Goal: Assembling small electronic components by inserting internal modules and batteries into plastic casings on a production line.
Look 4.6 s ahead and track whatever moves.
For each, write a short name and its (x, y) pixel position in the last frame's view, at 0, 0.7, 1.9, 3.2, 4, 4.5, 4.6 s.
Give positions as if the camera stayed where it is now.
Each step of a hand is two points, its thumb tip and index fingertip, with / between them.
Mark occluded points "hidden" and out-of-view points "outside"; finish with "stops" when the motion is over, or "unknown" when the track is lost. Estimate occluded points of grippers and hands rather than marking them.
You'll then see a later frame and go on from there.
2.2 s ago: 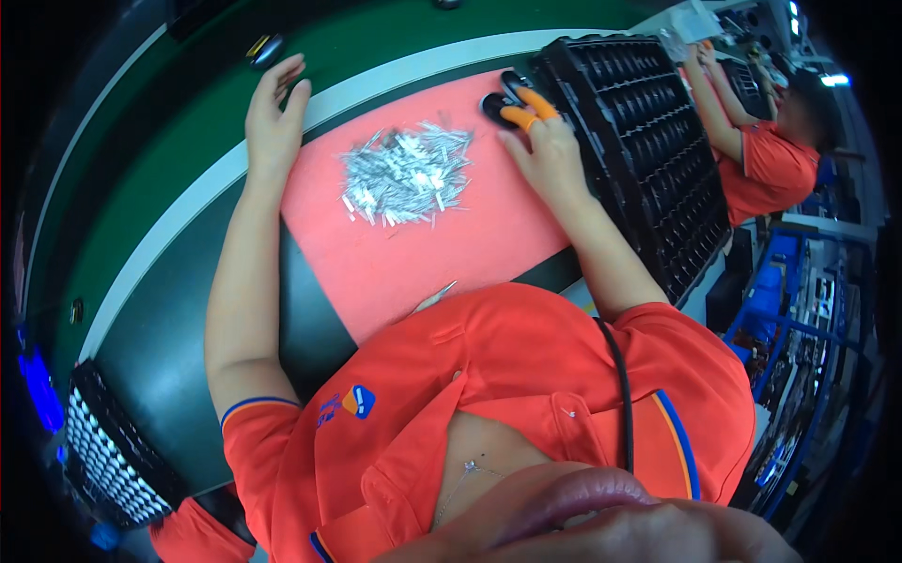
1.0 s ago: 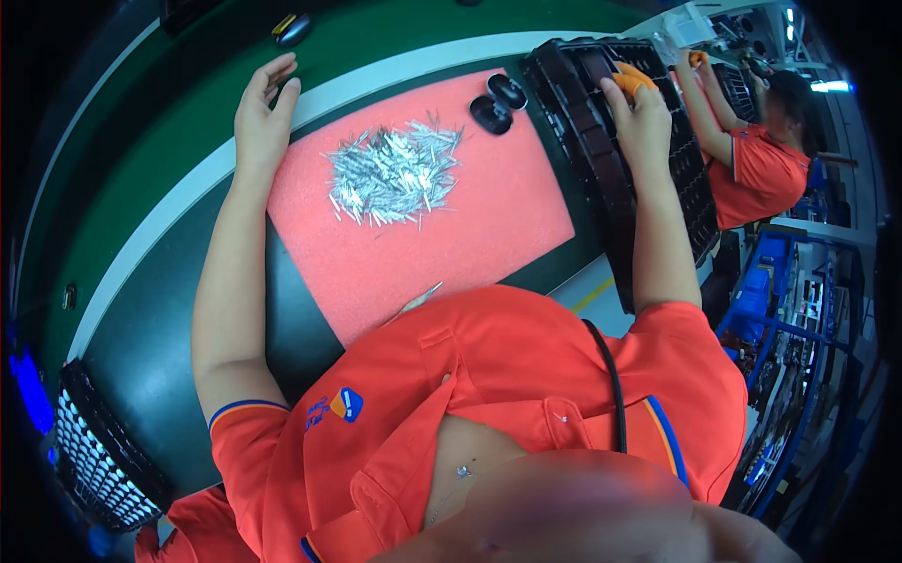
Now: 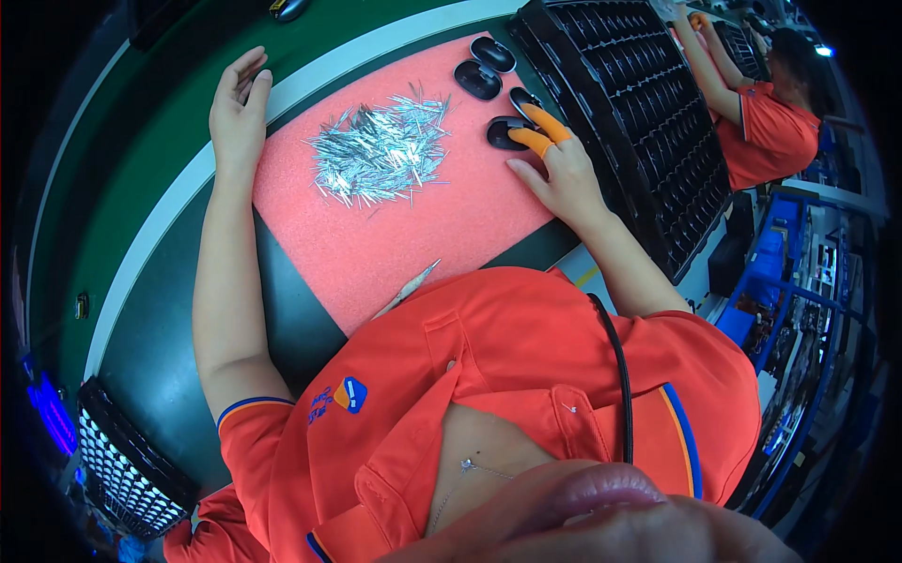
black oval case lid: (526, 103) (528, 109) (528, 109) (528, 109) (544, 92) (434, 33) (393, 29)
black oval case lid: hidden hidden (479, 129) (477, 151) stops
black oval case lid: hidden hidden (474, 159) (472, 182) stops
black module with yellow battery: (82, 305) (82, 305) (82, 305) (82, 305) (82, 305) (108, 227) (109, 213)
left hand: (266, 71)/(260, 51) (262, 72)/(258, 51) (265, 72)/(260, 53) (264, 70)/(260, 49) (264, 68)/(256, 48) (113, 216)/(97, 216) (119, 198)/(105, 198)
right hand: (515, 163)/(520, 135) (660, 62)/(667, 59) (495, 178)/(497, 162) (560, 107)/(561, 89) (558, 88)/(557, 78) (472, 8)/(433, 9) (426, 4)/(392, 3)

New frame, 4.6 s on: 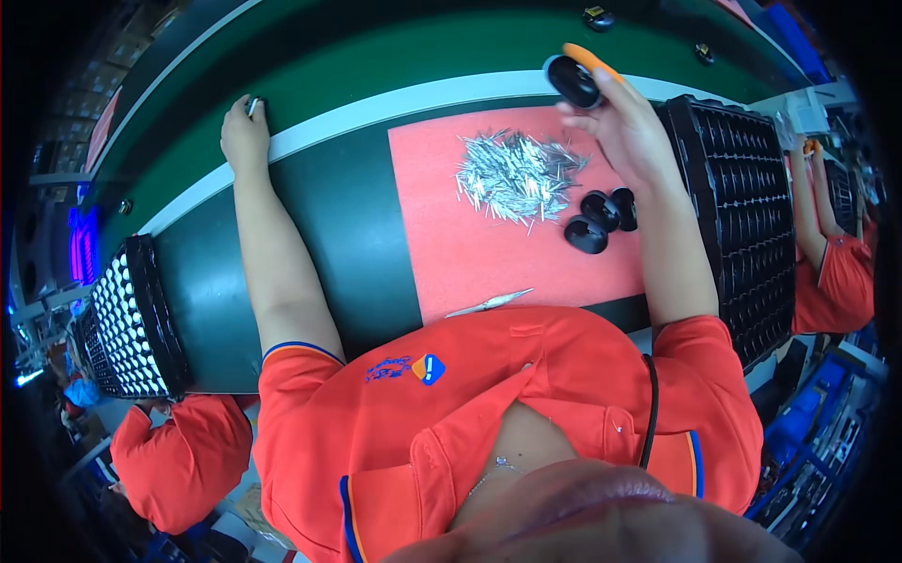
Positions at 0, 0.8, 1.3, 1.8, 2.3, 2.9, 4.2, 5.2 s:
black oval case lid: (572, 80) (514, 63) (510, 69) (475, 60) (421, 67) (481, 88) (490, 91) (391, 49)
black module with yellow battery: (252, 106) (488, 74) (483, 76) (446, 68) (383, 85) (445, 88) (463, 86) (384, 45)
left hand: (259, 101)/(245, 93) (487, 82)/(487, 69) (488, 85)/(486, 69) (452, 69)/(446, 50) (403, 51)/(423, 49) (504, 107)/(482, 54) (514, 116)/(503, 68) (409, 37)/(385, 25)
right hand: (604, 71)/(574, 56) (525, 86)/(530, 47) (519, 93)/(531, 51) (523, 94)/(525, 68) (473, 140)/(470, 120) (540, 76)/(540, 52) (521, 102)/(512, 75) (672, 160)/(668, 141)

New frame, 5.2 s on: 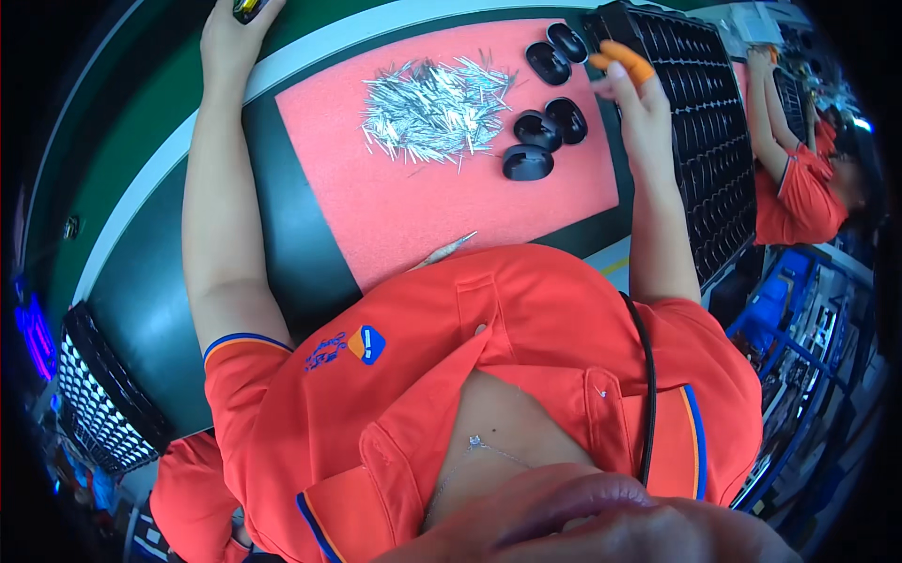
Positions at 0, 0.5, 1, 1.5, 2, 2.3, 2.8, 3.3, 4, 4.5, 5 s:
black oval case lid: (257, 8) outside stops
black oval case lid: (565, 120) (579, 119) (571, 42) (562, 29) outside outside outside outside outside (320, 10) (401, 14)
black module with yellow battery: (247, 7) outside stops
black module with yellow battery: (70, 227) (70, 227) (70, 227) (82, 188) outside outside (381, 6) (380, 7) outside outside (372, 11)
left hand: outside (218, 10)/(217, 6) (153, 61)/(133, 57) (90, 181)/(83, 178) outside (362, 5)/outside (378, 11)/outside (379, 12)/outside (304, 1)/outside (292, 5)/outside (412, 33)/outside
right hand: (612, 68)/(605, 49) (591, 120)/(594, 102) (605, 34)/(581, 19) (592, 18)/(554, 8) outside outside (417, 3)/outside (412, 13)/outside (413, 68)/(407, 53) (403, 50)/(393, 37) outside

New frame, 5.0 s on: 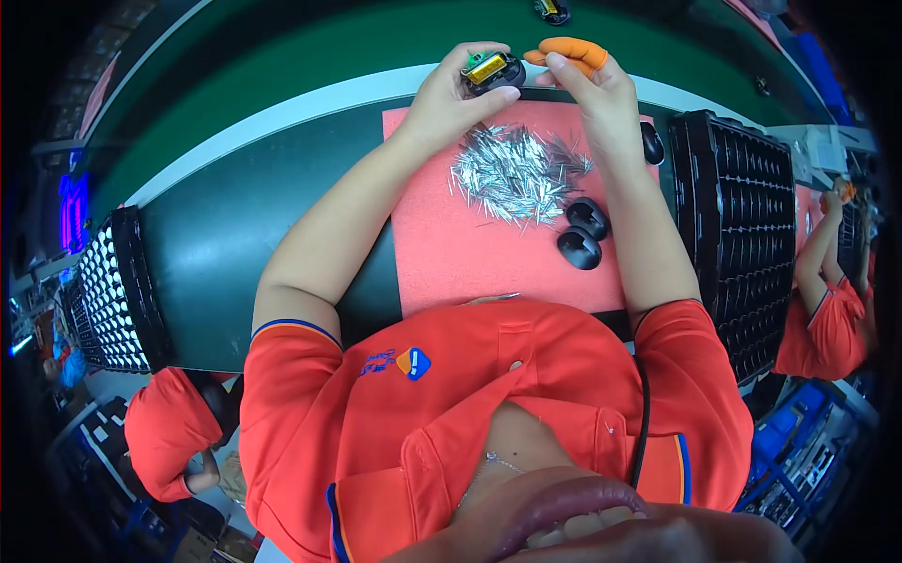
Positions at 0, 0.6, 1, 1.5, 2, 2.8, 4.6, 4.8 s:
black oval case lid: (509, 76) (498, 80) (499, 84) (498, 76) (486, 78) (447, 12) (558, 12) (558, 12)
black module with yellow battery: (486, 69) (481, 70) (484, 71) (480, 67) (468, 67) (434, 9) (573, 12) (573, 12)
left hand: (514, 96)/(503, 49) (511, 98)/(500, 49) (516, 96)/(502, 46) (514, 92)/(500, 47) (503, 87)/(487, 45) (441, 12)/outside unknown
right hand: (549, 57)/(541, 42) (520, 77)/(516, 57) (521, 80)/(513, 63) (522, 80)/(510, 53) (507, 85)/(495, 51) (581, 43)/(581, 15) (676, 114)/(677, 94) (663, 121)/(660, 123)

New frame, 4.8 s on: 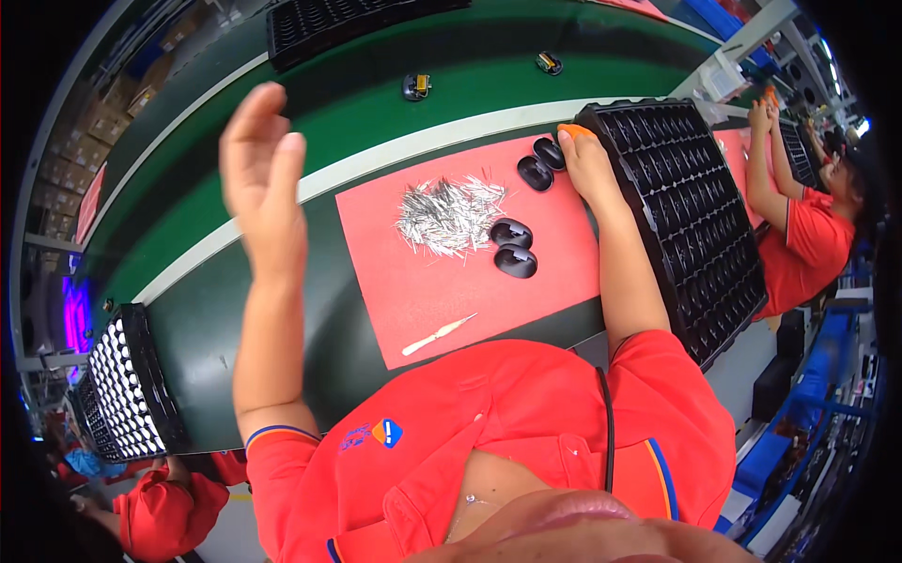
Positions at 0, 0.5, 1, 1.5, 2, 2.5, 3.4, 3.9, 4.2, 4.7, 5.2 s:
black oval case lid: (550, 153) (550, 153) (538, 156) (529, 118) (452, 122) (435, 137) stops
left hand: (291, 139)/(264, 96) (387, 152)/(387, 129) (390, 156)/(389, 133) (384, 153)/(386, 134) (376, 143)/(383, 131) (371, 141)/(379, 130) stops
right hand: (562, 131)/(564, 135) (553, 143)/(563, 142) (543, 154)/(554, 148) (543, 103)/(532, 101) (474, 96)/(454, 99) (455, 109)/(443, 116) (457, 111)/(444, 119) stops

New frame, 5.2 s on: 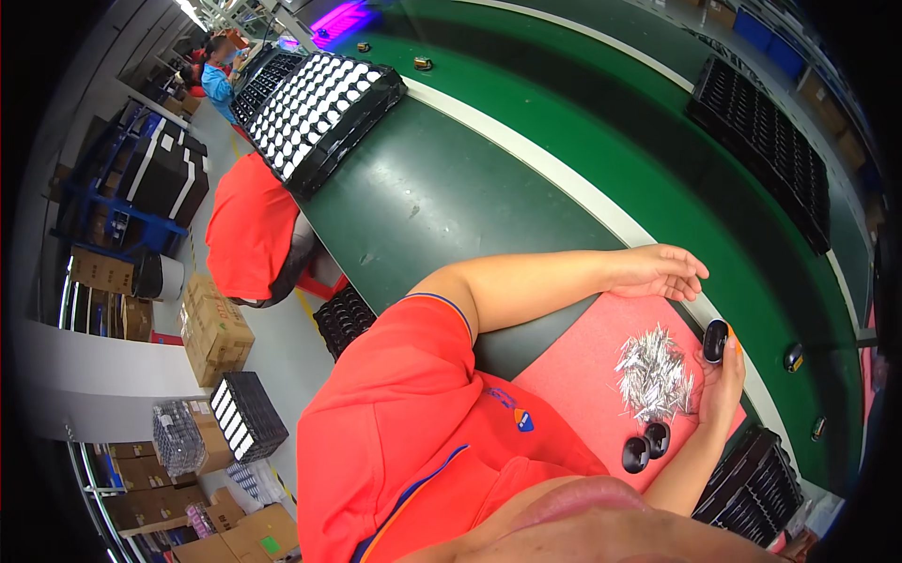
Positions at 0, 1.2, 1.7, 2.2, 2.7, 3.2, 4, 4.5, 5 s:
black oval case lid: (715, 341) (715, 340) (714, 340) (715, 339) (713, 346) (707, 335) (731, 328) (722, 322) (722, 327)
black module with yellow battery: (423, 63) (423, 63) (423, 63) (423, 63) (489, 71) (541, 82) (728, 335) stops
left hand: (692, 269)/(703, 276) (692, 271)/(703, 276) (691, 270)/(703, 277) (691, 263)/(703, 266) (471, 69)/(482, 52) (531, 83)/(520, 75) (708, 311)/(715, 300) (707, 314)/(711, 304) (703, 321)/(709, 301)
right hand: (736, 337)/(725, 325) (736, 337)/(723, 324) (736, 337)/(724, 323) (735, 337)/(723, 324) (732, 344)/(720, 330) (728, 333)/(722, 319) (731, 341)/(746, 324) (715, 334)/(738, 322) (708, 334)/(738, 329)

